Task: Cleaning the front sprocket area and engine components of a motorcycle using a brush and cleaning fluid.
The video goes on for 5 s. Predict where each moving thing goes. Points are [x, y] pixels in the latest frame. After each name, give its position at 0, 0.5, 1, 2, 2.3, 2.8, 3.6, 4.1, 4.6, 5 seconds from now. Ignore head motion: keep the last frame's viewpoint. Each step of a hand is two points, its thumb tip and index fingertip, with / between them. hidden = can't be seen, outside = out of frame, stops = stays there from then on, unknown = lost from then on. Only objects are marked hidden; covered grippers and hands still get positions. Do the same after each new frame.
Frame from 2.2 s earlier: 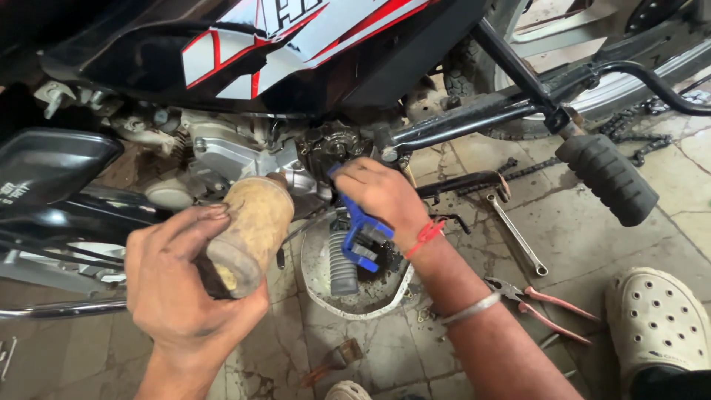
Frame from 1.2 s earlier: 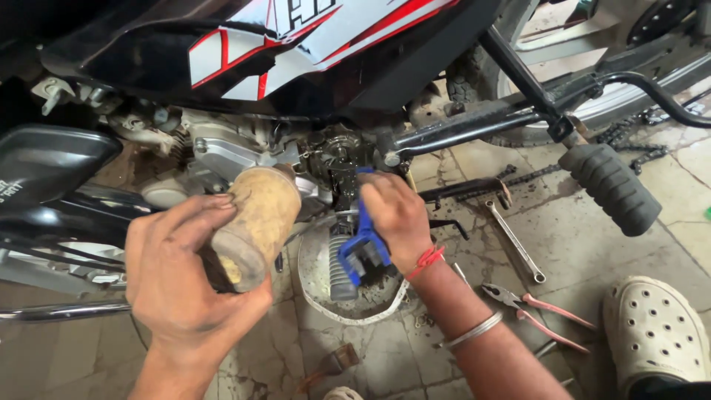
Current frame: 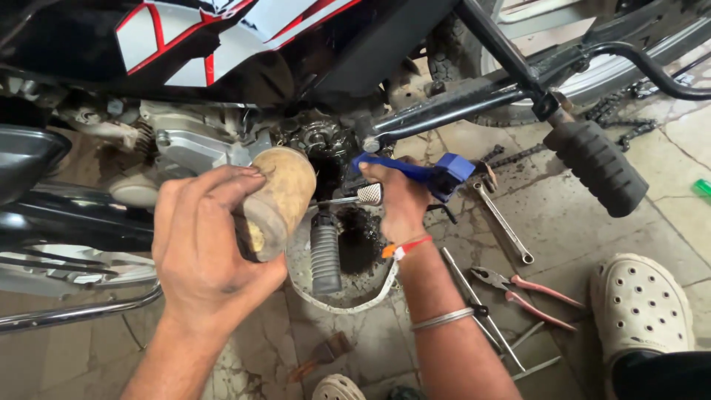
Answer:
dirty tan squeeze bottle: [276, 198] [278, 200] [273, 196] [270, 186] [256, 185] [249, 186] [237, 189] [237, 188] [235, 185] [228, 185]
blue chain cleaning brush: [417, 173] [406, 172] [425, 182] [392, 240] [342, 194] [348, 207] [354, 172] [383, 160] [367, 173] [354, 176]
left hand: [283, 226]/[251, 178] [282, 229]/[252, 181] [271, 226]/[246, 176] [272, 231]/[244, 171] [259, 228]/[220, 169] [255, 226]/[212, 168] [250, 230]/[201, 170] [240, 229]/[199, 171] [242, 224]/[194, 167] [226, 215]/[187, 167]
right hand: [369, 164]/[380, 165] [354, 175]/[361, 165] [368, 167]/[384, 164] [367, 193]/[382, 182] [343, 174]/[342, 160] [344, 181]/[341, 166] [315, 161]/[325, 160] [323, 139]/[339, 144] [320, 151]/[340, 163] [304, 167]/[322, 172]

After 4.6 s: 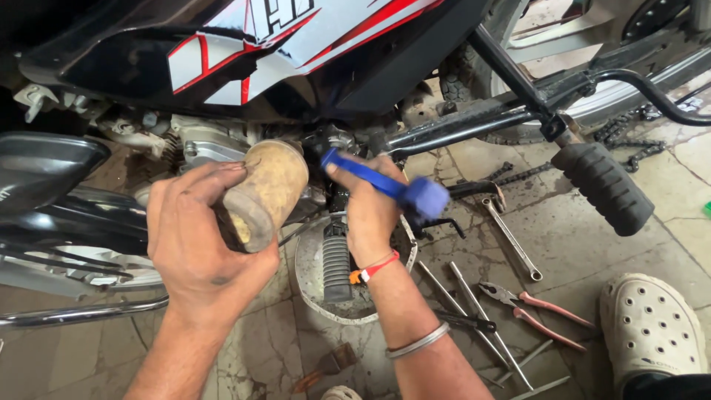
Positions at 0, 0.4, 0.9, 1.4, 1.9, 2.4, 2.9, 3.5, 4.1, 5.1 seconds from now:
dirty tan squeeze bottle: [265, 191] [260, 191] [265, 197] [261, 200] [261, 205] [261, 200] [291, 201] [299, 204] [262, 200] [241, 177]
blue chain cleaning brush: [383, 183] [370, 186] [360, 214] [346, 224] [332, 252] [430, 193] [442, 186] [433, 185] [380, 205] [384, 170]
left hand: [269, 228]/[232, 173] [254, 219]/[226, 173] [266, 236]/[233, 180] [262, 234]/[231, 184] [260, 241]/[232, 190] [263, 239]/[232, 185] [287, 232]/[264, 178] [296, 236]/[277, 183] [255, 224]/[234, 179] [247, 201]/[212, 154]
right hand: [338, 161]/[358, 173] [322, 176]/[340, 182] [342, 178]/[342, 174] [332, 194]/[326, 179] [329, 219]/[324, 207] [378, 180]/[392, 186] [388, 176]/[401, 176] [374, 186]/[385, 180] [336, 186]/[343, 181] [344, 173]/[347, 175]

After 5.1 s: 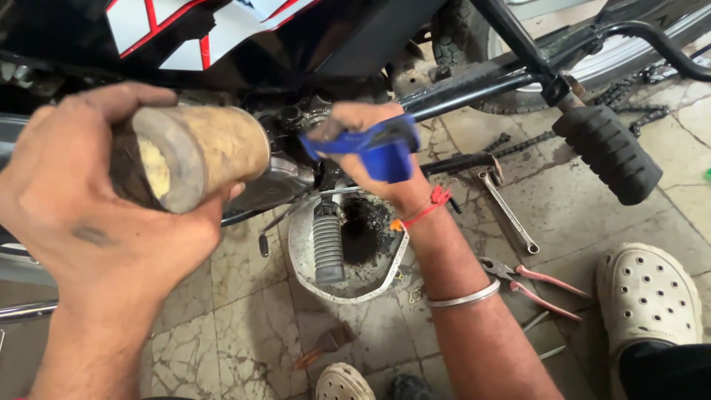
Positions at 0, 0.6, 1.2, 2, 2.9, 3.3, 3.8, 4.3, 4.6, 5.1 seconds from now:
dirty tan squeeze bottle: [200, 153] [249, 148] [229, 158] [233, 157] [246, 165] [240, 153] [244, 158] [243, 158] [239, 157] [214, 148]
blue chain cleaning brush: [367, 144] [341, 188] [340, 170] [354, 177] [362, 161] [375, 168] [342, 183] [345, 168] [350, 203] [494, 207]
left hand: [212, 180]/[160, 127] [232, 158]/[235, 105] [222, 179]/[203, 126] [225, 183]/[207, 123] [229, 185]/[218, 134] [223, 169]/[209, 125] [229, 182]/[209, 125] [233, 186]/[209, 132] [242, 193]/[196, 131] [213, 159]/[172, 134]
right hand: [324, 148]/[328, 151] [325, 172]/[321, 158] [317, 155]/[313, 143] [329, 158]/[319, 142] [316, 135]/[327, 139] [320, 140]/[328, 138] [322, 150]/[325, 151] [333, 144]/[336, 125] [338, 170]/[335, 154] [451, 199]/[465, 196]

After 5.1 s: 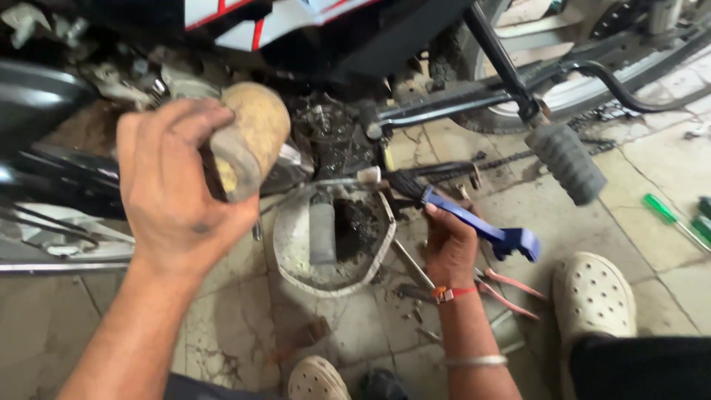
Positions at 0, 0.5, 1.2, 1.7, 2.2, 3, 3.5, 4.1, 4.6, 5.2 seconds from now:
dirty tan squeeze bottle: [249, 138] [251, 150] [351, 189] [461, 133] [501, 143] [489, 184] [519, 204] [518, 203] [503, 225] [476, 210]
blue chain cleaning brush: [472, 220] [426, 300] [425, 292] [421, 273] stops
left hand: [242, 149]/[220, 120] [249, 170]/[218, 138] [344, 207]/[360, 172] [331, 219]/[290, 223] [354, 246]/[319, 225] [350, 244]/[325, 225] [350, 242]/[325, 223] [349, 240]/[310, 228] [307, 208]/[313, 160] [305, 214]/[308, 156]
right hand: [436, 210]/[449, 207] [418, 314]/[418, 314] [315, 212]/[375, 144] [410, 168]/[469, 104] [457, 171]/[492, 138] [435, 206]/[492, 157] [424, 193]/[482, 132] [417, 167]/[480, 83] [466, 247]/[501, 181] [488, 211]/[479, 165]

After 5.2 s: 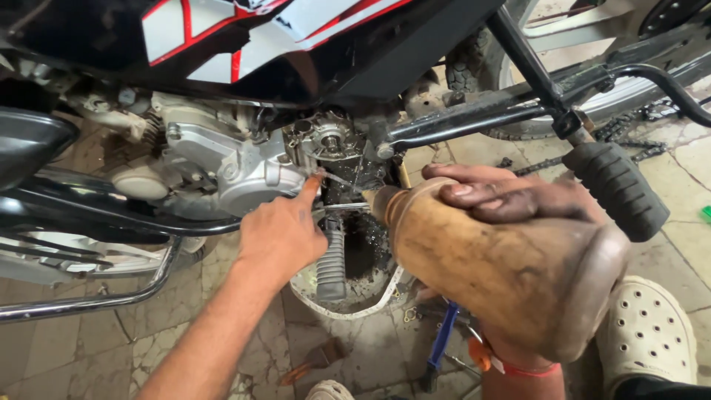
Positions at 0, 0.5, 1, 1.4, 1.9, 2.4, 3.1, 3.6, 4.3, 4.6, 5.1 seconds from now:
dirty tan squeeze bottle: [500, 261] [517, 262] [513, 280] [536, 286] [514, 307] [509, 300] [517, 295] [446, 280] [432, 301] [426, 310] [420, 311]
left hand: [311, 230]/[314, 166] [322, 219]/[292, 151] [349, 188]/[301, 153] [349, 181]/[325, 156] [349, 234]/[309, 221] [348, 235]/[313, 221] [347, 234]/[312, 219] [326, 201]/[401, 213] [376, 207]/[422, 239] [434, 224]/[425, 256] [429, 228]/[436, 237]
right hand: [516, 268]/[505, 200] [582, 270]/[504, 206] [654, 297]/[511, 238] [508, 334]/[525, 233] [602, 312]/[531, 251] [557, 317]/[507, 250] [508, 346]/[508, 250] [511, 303]/[435, 237] [497, 328]/[464, 295] [520, 372]/[480, 343] [488, 367]/[486, 352]

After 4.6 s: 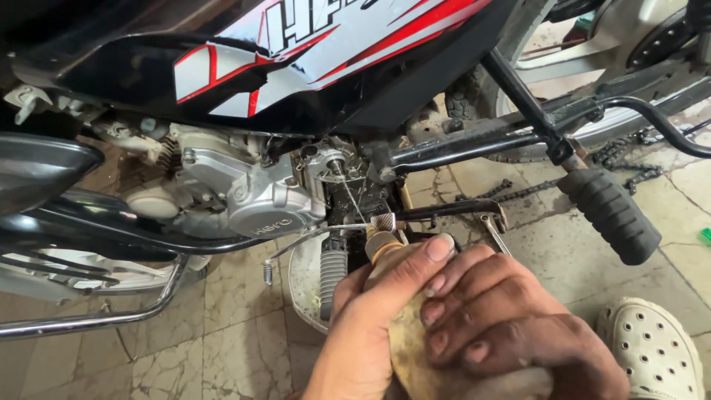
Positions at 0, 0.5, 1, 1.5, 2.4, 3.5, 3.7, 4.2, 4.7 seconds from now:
dirty tan squeeze bottle: [428, 328] [423, 329] [417, 331] [416, 333] [417, 336] [393, 336] stops
left hand: [434, 243]/[426, 274] [430, 247]/[436, 255] [428, 236]/[437, 243] [411, 249]/[409, 287] [430, 252]/[417, 287] [389, 259]/[384, 291] [388, 256]/[380, 295] [386, 257]/[374, 292] [387, 259]/[380, 290]
right hand: [519, 389]/[480, 361] [488, 384]/[486, 370] [496, 390]/[470, 373] outside/[461, 367] [471, 388]/[462, 371] [433, 374]/[411, 346] [430, 379]/[408, 346] [425, 376]/[408, 344] [416, 369]/[408, 344]

